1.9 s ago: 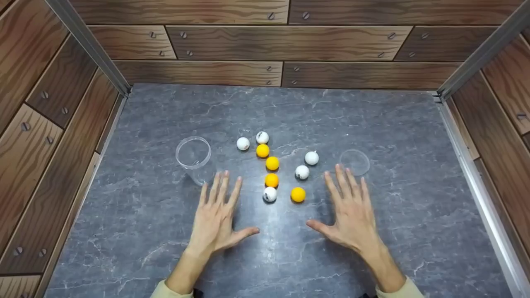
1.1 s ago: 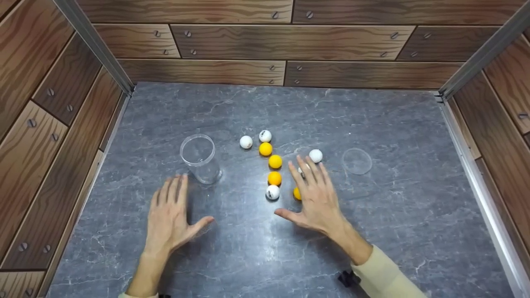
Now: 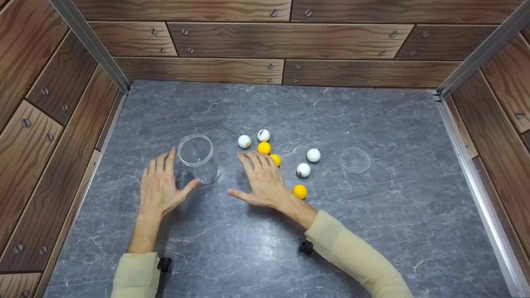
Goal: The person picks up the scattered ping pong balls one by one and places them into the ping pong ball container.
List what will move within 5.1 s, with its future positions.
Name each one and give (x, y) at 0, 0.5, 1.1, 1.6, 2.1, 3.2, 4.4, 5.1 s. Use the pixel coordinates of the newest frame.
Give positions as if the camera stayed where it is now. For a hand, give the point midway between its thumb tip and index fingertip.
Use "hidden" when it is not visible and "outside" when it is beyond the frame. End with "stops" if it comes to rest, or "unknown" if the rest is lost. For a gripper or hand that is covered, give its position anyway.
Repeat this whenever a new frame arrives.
clear plastic container: (199, 158) (199, 158) (199, 159) (202, 160) (204, 165) (213, 174) (226, 183) (232, 185)
left hand: (197, 169) (201, 165) (203, 163) (205, 165) (208, 169) (218, 178) (230, 187) (237, 189)
right hand: (242, 176) (228, 168) (225, 162) (224, 163) (227, 167) (236, 177) (247, 188) (253, 190)

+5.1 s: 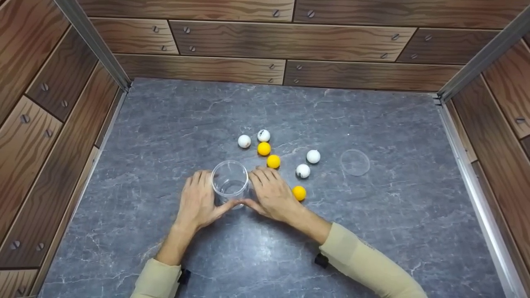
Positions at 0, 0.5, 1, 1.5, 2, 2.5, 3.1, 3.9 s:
right hand: (253, 190) (258, 192) (261, 193) (271, 191) (288, 190) (302, 190) (305, 193) (303, 196)

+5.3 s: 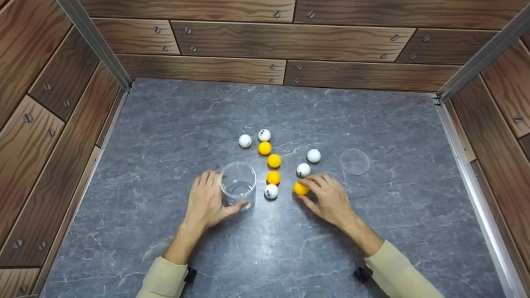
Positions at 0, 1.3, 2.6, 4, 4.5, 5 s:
orange ping pong ball: (301, 188) (293, 165) (259, 163) (236, 177) (239, 187) (239, 187)
right hand: (305, 191) (299, 171) (266, 167) (243, 181) stops

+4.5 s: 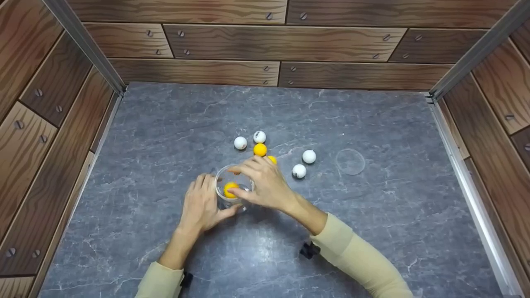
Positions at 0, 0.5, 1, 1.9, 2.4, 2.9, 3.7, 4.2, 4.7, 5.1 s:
right hand: (238, 184) (241, 183) (255, 179) (283, 174) (295, 174) (300, 174) (303, 173) stops

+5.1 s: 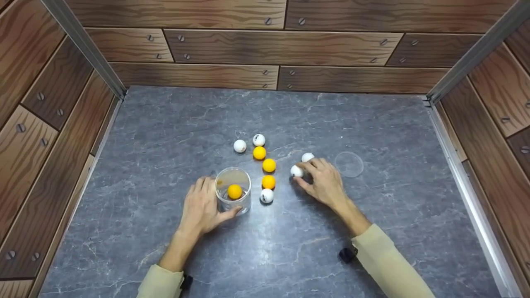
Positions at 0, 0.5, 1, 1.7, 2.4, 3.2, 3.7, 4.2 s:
white ping pong ball: (296, 171) (293, 166) (286, 162) (268, 165) (249, 171) (234, 181) (236, 201) (236, 201)
right hand: (303, 175) (299, 170) (293, 168) (276, 169) (257, 176) (242, 186) (243, 185) (260, 180)

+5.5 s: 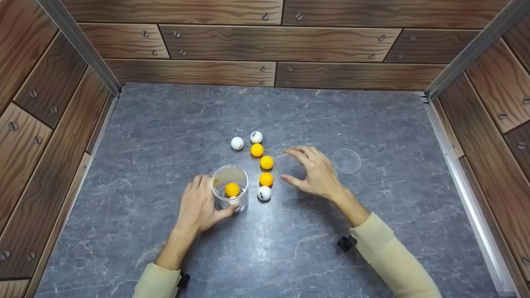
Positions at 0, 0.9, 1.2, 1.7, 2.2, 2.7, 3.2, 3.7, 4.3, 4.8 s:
white ping pong ball: (306, 156) (306, 156) (306, 156) (306, 156) (306, 156) (307, 155) (304, 153) (300, 151) (290, 153) (275, 157)
right hand: (290, 167) (303, 160) (307, 159) (309, 159) (310, 160) (310, 159) (307, 157) (304, 156) (294, 157) (279, 161)

